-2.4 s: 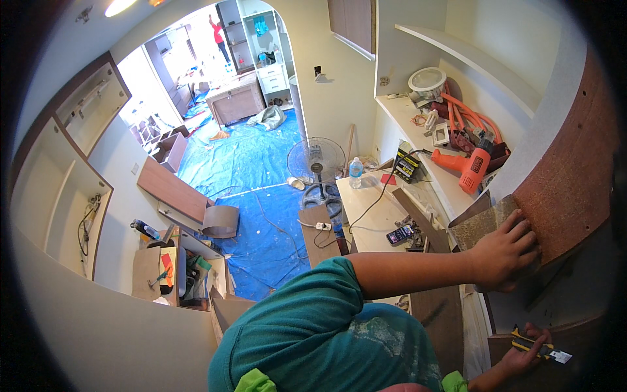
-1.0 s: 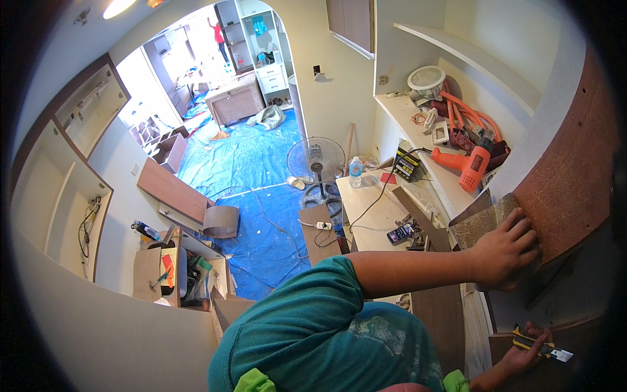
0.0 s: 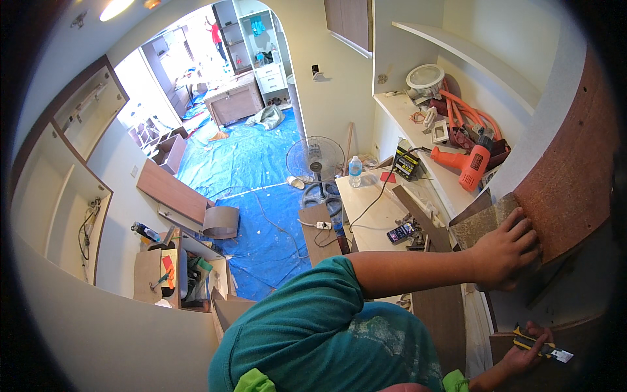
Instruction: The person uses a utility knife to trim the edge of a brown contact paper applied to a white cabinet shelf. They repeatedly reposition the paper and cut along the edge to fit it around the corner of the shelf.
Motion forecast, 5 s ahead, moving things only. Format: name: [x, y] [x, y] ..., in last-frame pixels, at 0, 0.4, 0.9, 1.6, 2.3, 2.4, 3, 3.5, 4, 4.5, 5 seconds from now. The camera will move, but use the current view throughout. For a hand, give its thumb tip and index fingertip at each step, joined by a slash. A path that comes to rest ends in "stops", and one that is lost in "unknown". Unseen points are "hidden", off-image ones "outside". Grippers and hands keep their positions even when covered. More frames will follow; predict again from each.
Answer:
yellow and black utility knife: [539, 346] [539, 346] [539, 347] [539, 347] [536, 349] [538, 346] [561, 333] [563, 328] [566, 282] [555, 251] [536, 216]
brown contact paper sheet: [484, 228] [484, 228] [484, 229] [484, 231] [490, 230] [488, 225] [497, 237] [514, 255] [496, 251] [497, 256] [500, 256]
left hand: [510, 284]/[538, 248] [509, 285]/[539, 248] [510, 285]/[539, 249] [509, 286]/[539, 249] [506, 286]/[537, 250] [507, 281]/[538, 246] [506, 283]/[536, 250] [515, 264]/[534, 218] [481, 243]/[470, 230] [483, 251]/[471, 240] [484, 255]/[475, 244]
right hand: [545, 338]/[547, 326] [546, 338]/[547, 327] [546, 338]/[547, 327] [547, 339]/[546, 328] [543, 341]/[546, 331] [543, 340]/[546, 329] [561, 326]/[560, 319] [566, 333]/[566, 313] [563, 288]/[563, 280] [560, 283]/[564, 244] [544, 238]/[537, 214]

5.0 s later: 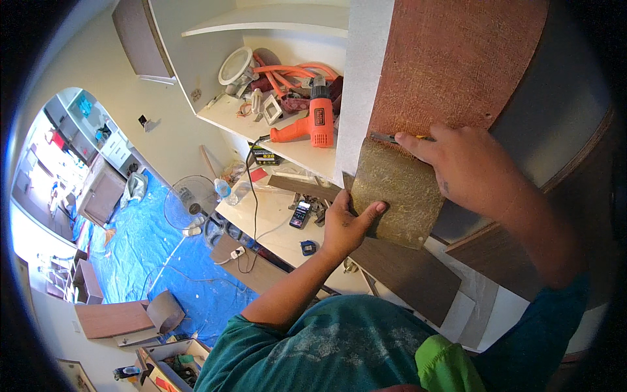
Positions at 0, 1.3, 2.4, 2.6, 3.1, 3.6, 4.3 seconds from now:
yellow and black utility knife: [411, 141] [413, 145] [501, 191] [507, 180] [510, 178] [464, 177] [486, 221]
brown contact paper sheet: [398, 192] [406, 195] [419, 198] [396, 197] [384, 189] [380, 185] [378, 180]
left hand: [381, 204]/[364, 197] [389, 209]/[373, 206] [398, 206]/[382, 198] [374, 204]/[341, 179] [419, 218]/[439, 177] [407, 223]/[431, 187] [396, 224]/[423, 193]
right hand: [435, 158]/[412, 137] [452, 164]/[420, 136] [530, 208]/[509, 186] [530, 200]/[512, 171] [525, 205]/[524, 174] [493, 203]/[475, 173] [507, 226]/[488, 209]

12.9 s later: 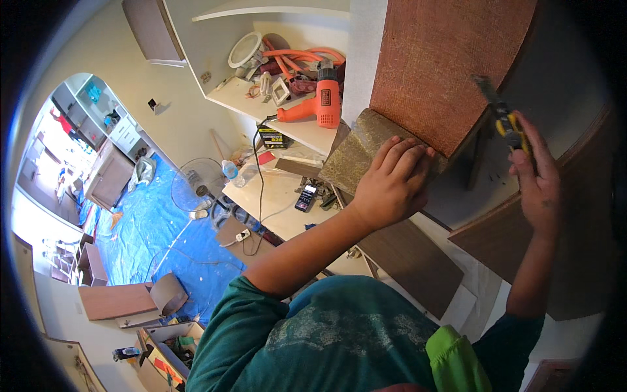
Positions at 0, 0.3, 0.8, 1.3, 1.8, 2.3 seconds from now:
yellow and black utility knife: [506, 122] [496, 127] [494, 125] [497, 128] [446, 122] [404, 120]
brown contact paper sheet: [374, 157] [374, 158] [375, 157] [399, 164] [403, 170] [408, 176]
left hand: [422, 193]/[433, 154] [422, 198]/[436, 156] [428, 192]/[439, 155] [383, 141]/[354, 111] [389, 151]/[361, 162] [394, 161]/[373, 171]
right hand: [518, 151]/[517, 116] [509, 153]/[505, 120] [509, 148]/[505, 114] [510, 153]/[508, 133] [472, 151]/[453, 110] [441, 135]/[411, 112]

